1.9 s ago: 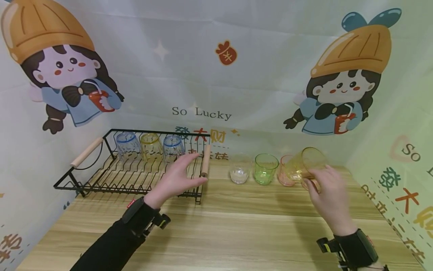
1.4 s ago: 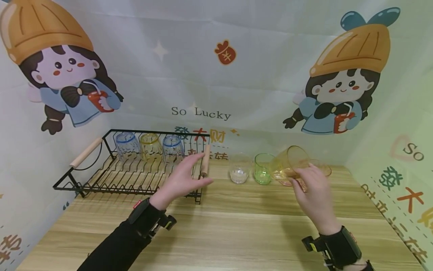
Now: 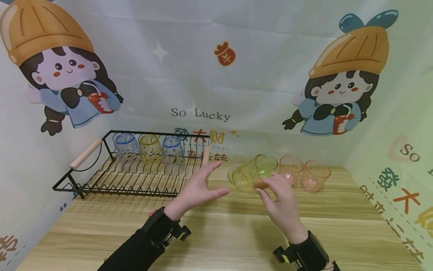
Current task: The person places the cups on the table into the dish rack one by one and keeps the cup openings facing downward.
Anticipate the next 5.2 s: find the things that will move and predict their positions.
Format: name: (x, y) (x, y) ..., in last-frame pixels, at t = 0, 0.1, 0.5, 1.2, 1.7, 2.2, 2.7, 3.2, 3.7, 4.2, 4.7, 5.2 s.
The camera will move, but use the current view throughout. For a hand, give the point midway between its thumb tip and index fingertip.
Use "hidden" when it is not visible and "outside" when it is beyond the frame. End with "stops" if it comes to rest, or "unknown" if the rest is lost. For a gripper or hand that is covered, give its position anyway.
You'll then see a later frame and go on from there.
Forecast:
yellow glass cup: (249, 174) (247, 175) (244, 175) (240, 174) (238, 175) (237, 172) (227, 169) (221, 167) (215, 163) (207, 159) (200, 150) (194, 145)
left hand: (219, 172) (220, 172) (223, 174) (225, 174) (224, 173) (223, 170) (216, 165) (209, 160) (205, 157) (198, 151) (192, 143) (188, 138)
right hand: (248, 183) (247, 184) (243, 185) (241, 183) (240, 184) (239, 183) (244, 184) (250, 186) (254, 187) (256, 188) (259, 189) (264, 191)

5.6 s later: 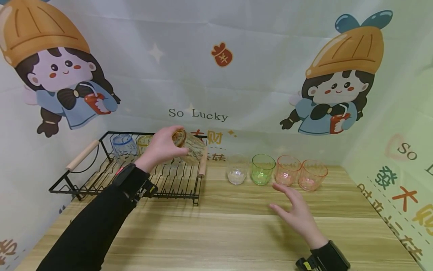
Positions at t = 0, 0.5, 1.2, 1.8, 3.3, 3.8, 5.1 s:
left hand: (183, 138) (184, 140) (185, 142) (190, 144) (194, 144) (195, 142) (193, 138)
right hand: (263, 191) (265, 191) (268, 191) (270, 192) (271, 191) (271, 191) (279, 187)

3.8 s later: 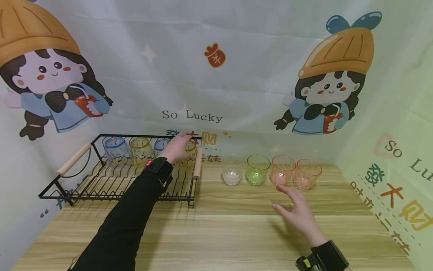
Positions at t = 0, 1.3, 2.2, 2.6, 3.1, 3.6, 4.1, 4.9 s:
left hand: (190, 143) (187, 139) (187, 143) (186, 145) (186, 151) (184, 155) (184, 160) (185, 166)
right hand: (266, 192) (274, 187) (282, 183) (287, 181) (293, 178) (298, 176) (297, 172) (295, 169)

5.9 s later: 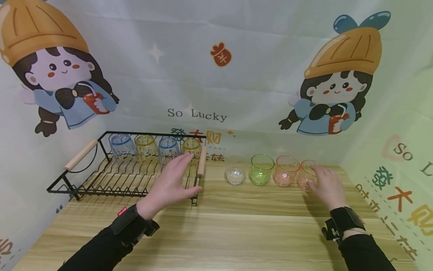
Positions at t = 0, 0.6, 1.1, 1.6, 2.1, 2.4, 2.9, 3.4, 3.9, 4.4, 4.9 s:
pink glass cup: (311, 175) (311, 175) (312, 176) (315, 178) (322, 179) (324, 175) (318, 171) (312, 168) (298, 167) (287, 167) (280, 167)
right hand: (298, 171) (297, 171) (298, 174) (302, 179) (308, 180) (310, 176) (305, 175) (299, 173) (290, 173) (280, 173) (273, 174)

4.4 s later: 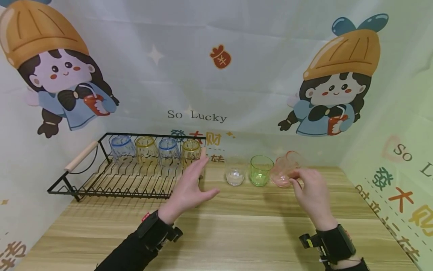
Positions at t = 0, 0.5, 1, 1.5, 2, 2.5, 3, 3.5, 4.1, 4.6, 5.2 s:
pink glass cup: (287, 169) (280, 168) (271, 167) (260, 167) (252, 167) (245, 169) (242, 169) (240, 170) (236, 168) (229, 167) (218, 168)
left hand: (210, 170) (211, 172) (213, 171) (216, 171) (219, 171) (223, 171) (225, 168) (225, 170) (221, 168) (214, 167) (203, 167)
right hand: (280, 174) (274, 176) (266, 175) (259, 175) (253, 176) (249, 178) (246, 179) (245, 181) (243, 178) (247, 178) (256, 178)

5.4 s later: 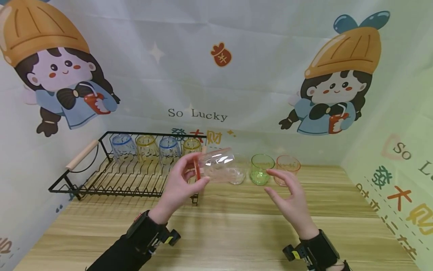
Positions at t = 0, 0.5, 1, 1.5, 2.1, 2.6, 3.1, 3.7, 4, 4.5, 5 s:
pink glass cup: (215, 166) (205, 164) (194, 165) (180, 164) (167, 164) (155, 164) (143, 165) (129, 164) (122, 164) (113, 166) (107, 169)
left hand: (201, 165) (191, 163) (182, 162) (169, 160) (158, 160) (146, 158) (139, 157) (127, 155) (121, 154) (114, 157) (107, 161)
right hand: (258, 177) (263, 177) (267, 179) (271, 178) (273, 181) (277, 181) (278, 182) (280, 182) (280, 182) (282, 181) (284, 178)

